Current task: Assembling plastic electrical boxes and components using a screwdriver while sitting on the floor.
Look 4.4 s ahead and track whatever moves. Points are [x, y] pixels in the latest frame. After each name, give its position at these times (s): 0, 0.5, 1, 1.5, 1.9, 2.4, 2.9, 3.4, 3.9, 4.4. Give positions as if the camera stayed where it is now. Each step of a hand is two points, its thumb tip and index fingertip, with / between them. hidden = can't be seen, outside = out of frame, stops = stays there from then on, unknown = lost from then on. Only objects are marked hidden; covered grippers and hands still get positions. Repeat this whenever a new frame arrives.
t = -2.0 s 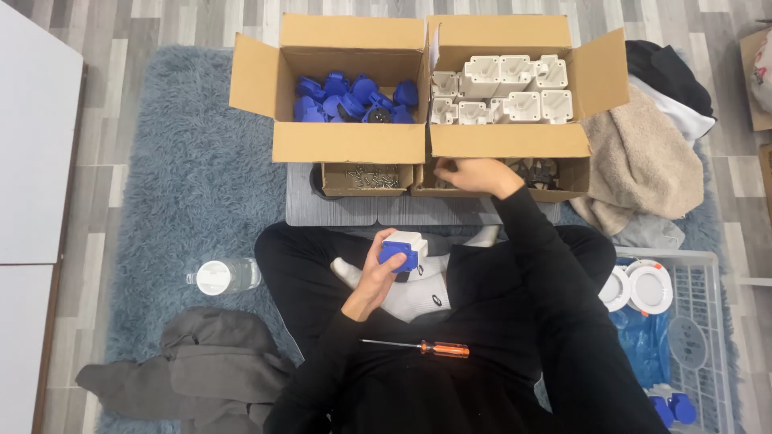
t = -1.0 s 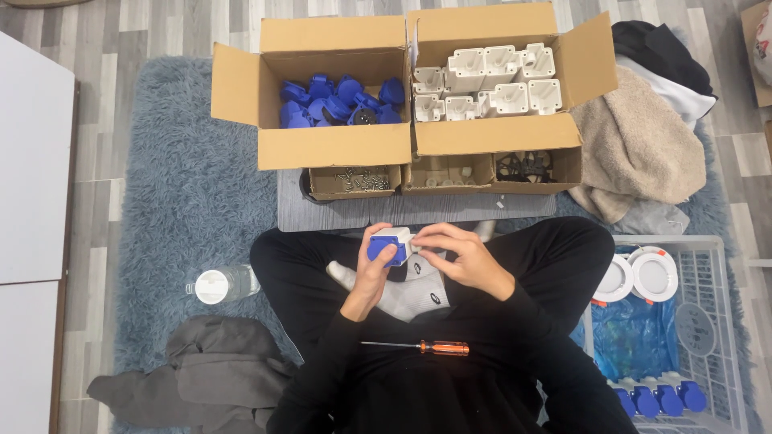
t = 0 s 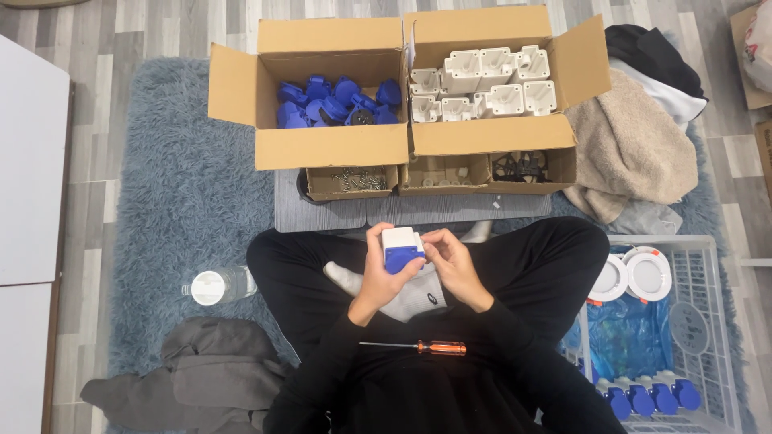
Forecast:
white electrical socket box with blue lid: [402, 250] [409, 252] [391, 229] [397, 213] stops
orange-handled screwdriver: [421, 346] [421, 346] [420, 347] [422, 343] [441, 305] [430, 180] [393, 170] [422, 161] [431, 159] [432, 162]
left hand: [427, 262]/[395, 228] [435, 272]/[399, 230] [415, 248]/[391, 213] [412, 227]/[391, 198] [412, 221]/[387, 195] [421, 229]/[397, 195] [408, 226]/[379, 193] [360, 180]/[352, 166] [352, 176]/[355, 165] [358, 179]/[357, 171]
right hand: [423, 244]/[419, 240] [428, 239]/[422, 243] [438, 345]/[438, 341] [448, 350]/[438, 341] [461, 310]/[454, 297] [452, 187]/[450, 164] [410, 178]/[412, 151] [463, 158]/[476, 127] [478, 154]/[489, 128] [477, 159]/[488, 130]

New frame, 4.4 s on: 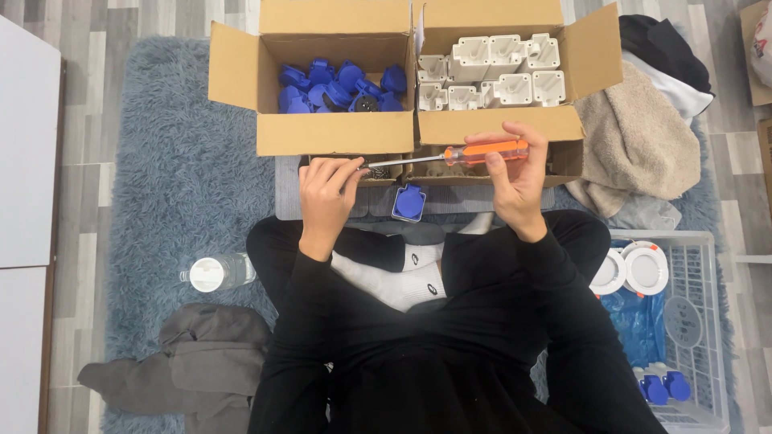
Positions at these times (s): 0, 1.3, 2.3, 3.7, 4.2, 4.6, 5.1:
orange-handled screwdriver: [449, 156] [459, 159] [437, 163] [431, 166] [433, 170] [433, 168] [431, 165]
small metal screw: [364, 168] [417, 190] [417, 198] hidden hidden hidden hidden
left hand: [364, 168]/[364, 160] [422, 224]/[410, 194] [422, 220]/[411, 198] stops
right hand: [492, 153]/[506, 123] [477, 161]/[498, 116] [437, 164]/[439, 118] [426, 167]/[422, 121] [451, 175]/[427, 121] [413, 164]/[426, 114] [428, 168]/[422, 126]

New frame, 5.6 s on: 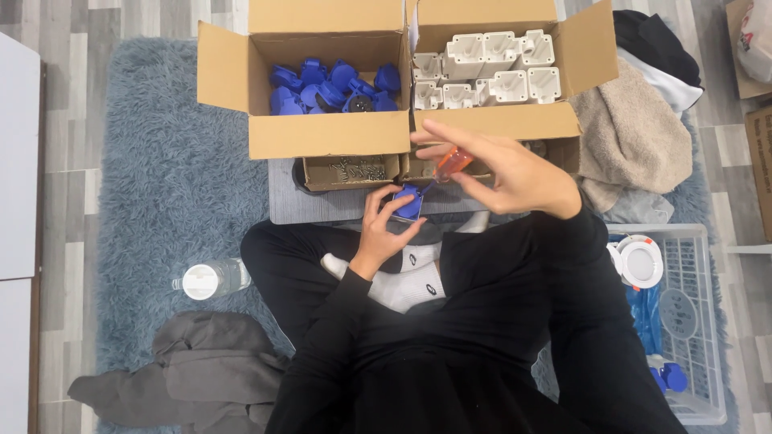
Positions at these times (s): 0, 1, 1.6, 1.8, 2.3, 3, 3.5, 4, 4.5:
orange-handled screwdriver: [442, 172] [440, 175] [438, 185] [437, 180] [442, 177] [408, 169] [440, 157] [441, 161] [449, 158]
left hand: [423, 218]/[412, 196] [425, 221]/[414, 198] [422, 220]/[411, 197] [423, 220]/[412, 198] [424, 221]/[412, 201] [422, 224]/[407, 200] [382, 187]/[363, 167] [358, 172]/[357, 159] [356, 169]/[355, 167]
right hand: [458, 173]/[425, 121] [432, 176]/[428, 132] [451, 190]/[423, 147] [437, 188]/[422, 150] [439, 177]/[442, 134] [408, 177]/[423, 155] [470, 156]/[491, 136] [478, 158]/[500, 140] [486, 153]/[508, 135]

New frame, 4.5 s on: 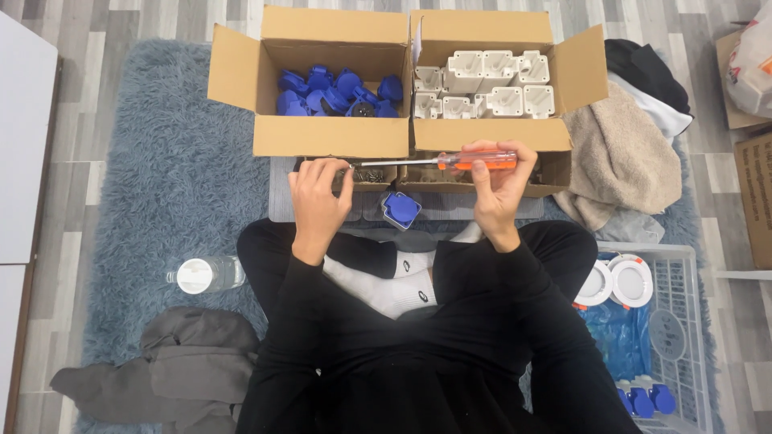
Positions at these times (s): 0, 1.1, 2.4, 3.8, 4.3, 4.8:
orange-handled screwdriver: [442, 162] [458, 167] [438, 171] [437, 179] stops
small metal screw: [352, 166] [361, 180] [413, 201] [413, 204] [413, 203] hidden
left hand: [351, 169]/[350, 168] [358, 181]/[364, 177] [412, 225]/[402, 198] stops
right hand: [477, 158]/[499, 142] [500, 166]/[526, 142] [437, 173]/[442, 130] [445, 180]/[436, 135] [446, 180]/[431, 129] [422, 175]/[430, 139]

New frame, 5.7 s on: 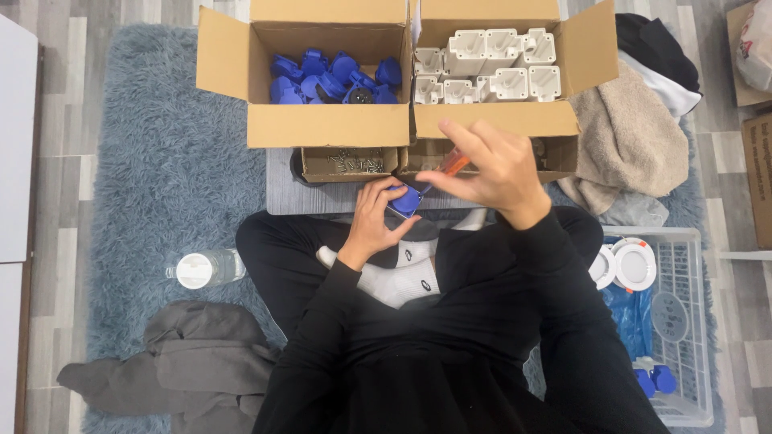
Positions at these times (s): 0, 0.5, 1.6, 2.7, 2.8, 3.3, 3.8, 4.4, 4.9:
orange-handled screwdriver: [445, 170] [444, 170] [440, 173] [446, 171] [454, 168] [409, 157] [424, 151] [438, 154] [442, 152]
left hand: [418, 217]/[406, 189] [419, 216]/[406, 188] [418, 216]/[406, 187] [422, 212]/[407, 186] [422, 212]/[407, 186] [412, 211]/[414, 186] [361, 175]/[349, 153] [357, 162]/[354, 154] [345, 162]/[351, 155]
right hand: [423, 171]/[438, 121] [436, 168]/[434, 131] [424, 171]/[428, 132] [442, 165]/[456, 124] [467, 157]/[493, 116] [417, 161]/[426, 139] [451, 151]/[463, 128] [477, 149]/[496, 129] [484, 149]/[504, 130]

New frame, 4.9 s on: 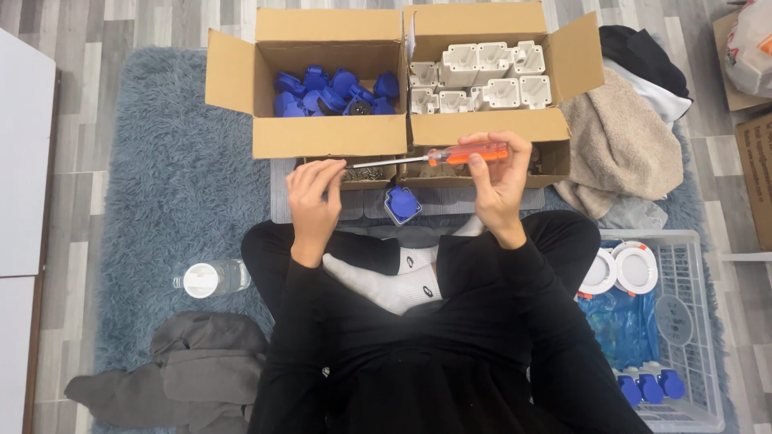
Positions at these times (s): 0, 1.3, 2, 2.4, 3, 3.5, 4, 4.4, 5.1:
white electrical socket box with blue lid: [402, 205] [402, 205] [402, 205] [390, 185] [391, 195] stops
orange-handled screwdriver: [434, 157] [454, 166] [374, 177] [359, 161] [374, 169] [379, 169] stops
small metal screw: [347, 168] [357, 190] hidden hidden hidden hidden hidden hidden hidden
left hand: [342, 170]/[348, 163] [355, 191]/[354, 187] [388, 189]/[365, 150] [368, 160]/[335, 133] [382, 165]/[375, 135] [390, 170]/[385, 135] [385, 172]/[385, 137] [388, 173]/[386, 138] [380, 172]/[392, 138]
right hand: [474, 153]/[492, 134] [492, 158]/[516, 134] [422, 189]/[427, 152] [390, 207]/[393, 186] [386, 211]/[389, 199] stops

